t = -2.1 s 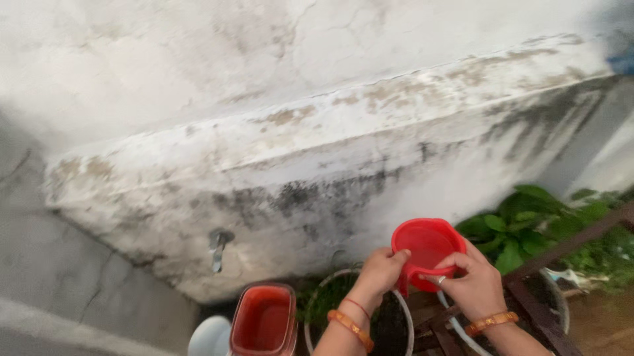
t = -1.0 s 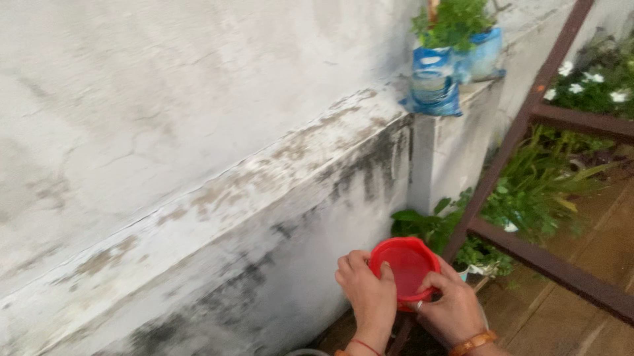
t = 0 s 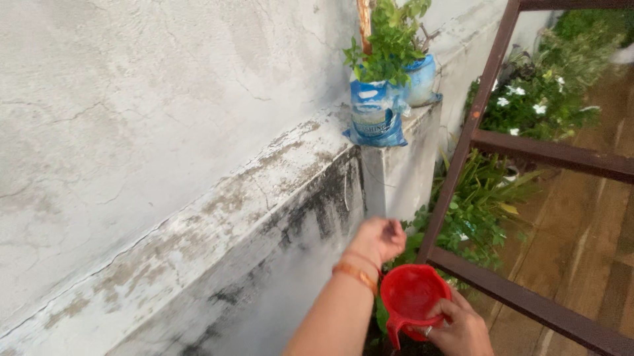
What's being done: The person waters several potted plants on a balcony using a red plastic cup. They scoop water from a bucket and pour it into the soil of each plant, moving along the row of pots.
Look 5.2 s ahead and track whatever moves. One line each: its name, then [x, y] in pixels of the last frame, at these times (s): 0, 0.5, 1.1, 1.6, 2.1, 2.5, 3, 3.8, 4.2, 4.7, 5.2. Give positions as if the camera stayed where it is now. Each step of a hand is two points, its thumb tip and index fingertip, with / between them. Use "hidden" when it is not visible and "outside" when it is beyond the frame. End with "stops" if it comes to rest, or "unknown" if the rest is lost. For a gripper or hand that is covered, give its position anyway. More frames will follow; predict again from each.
red plastic cup: [415, 298] [421, 292] [421, 286] [415, 285] [415, 284] [419, 284] [425, 287] [430, 289] [429, 288] [425, 286] [430, 288]
left hand: [388, 222]/[394, 222] [378, 182]/[383, 180] [420, 272]/[428, 269] [401, 227]/[403, 229] [384, 190]/[391, 188] [423, 241]/[426, 246] [424, 267]/[434, 268] [363, 216]/[368, 214] [408, 238]/[409, 245] [427, 271]/[430, 271] [387, 203]/[394, 202]
right hand: [417, 323]/[431, 316] [421, 316]/[438, 310] [415, 312]/[428, 304] [414, 309]/[430, 302] [413, 307]/[431, 298] [417, 308]/[432, 297] [420, 316]/[435, 307] [429, 318]/[446, 307] [430, 316]/[449, 310] [428, 320]/[440, 309] [433, 316]/[449, 308]

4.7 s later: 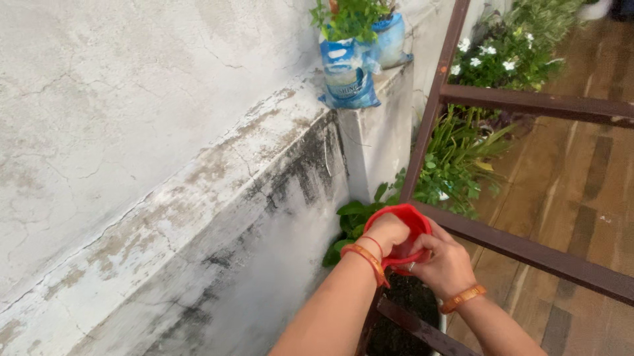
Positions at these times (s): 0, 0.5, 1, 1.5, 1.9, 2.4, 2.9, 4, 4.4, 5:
red plastic cup: [401, 236] [406, 238] [407, 236] [395, 231] [372, 242] [361, 241] [362, 238] [352, 244] stops
left hand: [406, 226]/[410, 227] [368, 165]/[375, 165] [378, 178]/[379, 151] [387, 261]/[384, 235] [358, 263]/[365, 254] [353, 263]/[357, 256] [351, 261]/[354, 253] [347, 264]/[352, 256] [343, 266]/[347, 254] [343, 266]/[347, 254]
right hand: [403, 266]/[414, 255] [408, 263]/[422, 254] [407, 256]/[425, 250] [396, 251]/[413, 243] [386, 227]/[385, 208] [372, 211]/[366, 217] [357, 129]/[352, 135] [374, 210]/[366, 217] [371, 156]/[368, 162] [368, 183]/[369, 187]

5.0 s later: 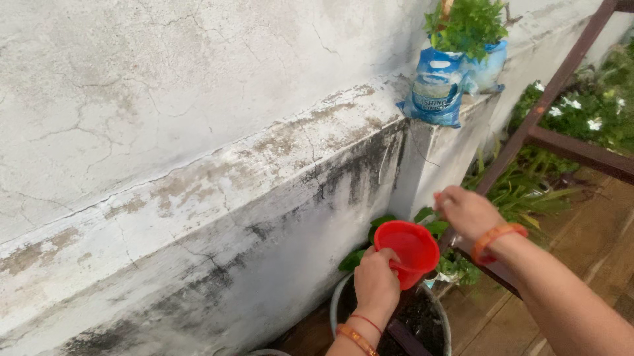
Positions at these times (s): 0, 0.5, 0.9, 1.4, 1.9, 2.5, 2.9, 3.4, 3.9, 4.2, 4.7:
red plastic cup: [407, 252] [412, 246] [432, 257] [430, 256] [444, 272] [434, 268] [426, 262] [437, 268] [485, 267] [489, 268] [450, 261]
left hand: [389, 272]/[396, 262] [397, 266]/[403, 258] [414, 251]/[411, 240] [418, 241]/[429, 238] [411, 205]/[417, 205] [412, 201]/[414, 209] [437, 258]/[428, 257] [433, 241]/[434, 250] [465, 254]/[465, 264] [466, 254]/[470, 264] [459, 264]/[458, 263]
right hand: [439, 199]/[435, 203] [414, 280]/[433, 254] [432, 279]/[451, 274] [426, 286]/[443, 278] [439, 293]/[465, 292] [431, 291]/[456, 289] [425, 282]/[442, 272] [433, 289]/[452, 281] [480, 287]/[500, 282] [480, 286]/[500, 283] [447, 283]/[462, 267]

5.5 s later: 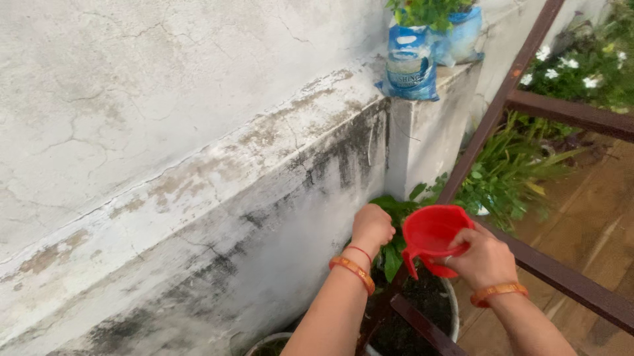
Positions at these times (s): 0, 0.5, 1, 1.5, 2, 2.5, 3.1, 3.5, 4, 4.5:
red plastic cup: [437, 237] [429, 244] [380, 267] [298, 316] outside outside outside outside outside outside
left hand: [391, 219]/[392, 228] [375, 224]/[379, 217] [376, 260]/[379, 263] [315, 294]/[322, 298] [257, 325]/[265, 335] [255, 342]/[262, 334] [284, 355]/[295, 342] [254, 325]/[265, 319] [232, 316]/[235, 302] outside
right hand: [439, 260]/[457, 251] [433, 266]/[449, 255] [383, 297]/[397, 280] [314, 342]/[321, 321] outside outside outside outside outside outside

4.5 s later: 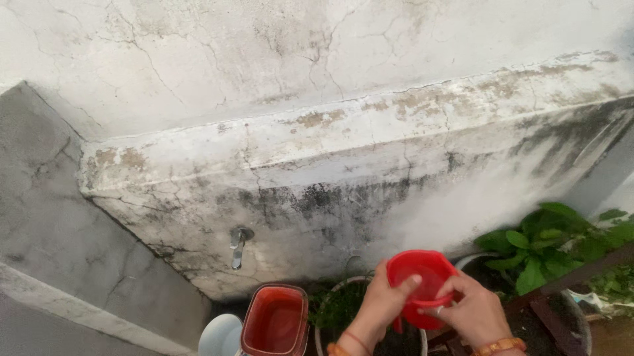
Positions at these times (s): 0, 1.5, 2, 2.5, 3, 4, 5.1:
red plastic cup: [421, 285] [358, 247] [356, 255] [359, 259] [364, 260] [370, 264] [371, 264]
left hand: [416, 277]/[404, 265] [362, 272]/[357, 254] [366, 279]/[361, 262] [373, 282]/[366, 268] [377, 284]/[370, 269] [382, 290]/[376, 275] [384, 287]/[378, 275]
right hand: [427, 308]/[446, 304] [408, 242]/[399, 234] [399, 246]/[386, 239] [394, 253]/[373, 245] unknown

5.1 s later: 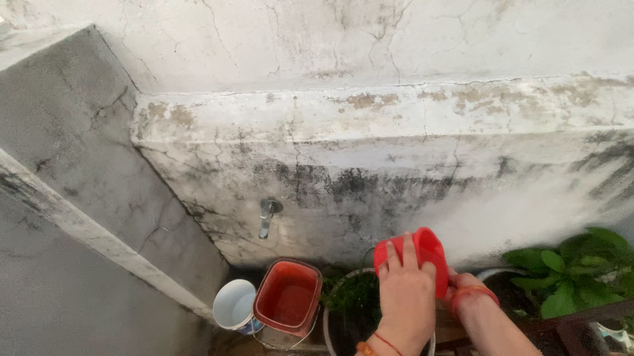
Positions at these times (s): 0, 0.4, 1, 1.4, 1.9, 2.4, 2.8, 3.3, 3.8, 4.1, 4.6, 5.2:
left hand: [426, 286]/[421, 273] [426, 289]/[422, 273] [429, 290]/[424, 275] [428, 294]/[423, 279] [430, 294]/[426, 280] [431, 294]/[426, 280] [431, 293]/[426, 279] [429, 298]/[425, 285] [428, 295]/[425, 282] [428, 298]/[426, 281] [428, 290]/[426, 275] [431, 285]/[427, 269]
right hand: [450, 270]/[438, 265] [448, 270]/[438, 264] [447, 280]/[437, 269] [448, 279]/[439, 270] [447, 278]/[438, 269] [446, 278]/[437, 269] [447, 278]/[437, 270] [443, 276]/[434, 269] [442, 274]/[433, 267] [444, 270]/[434, 262] [444, 258]/[432, 252] [443, 257]/[429, 248]

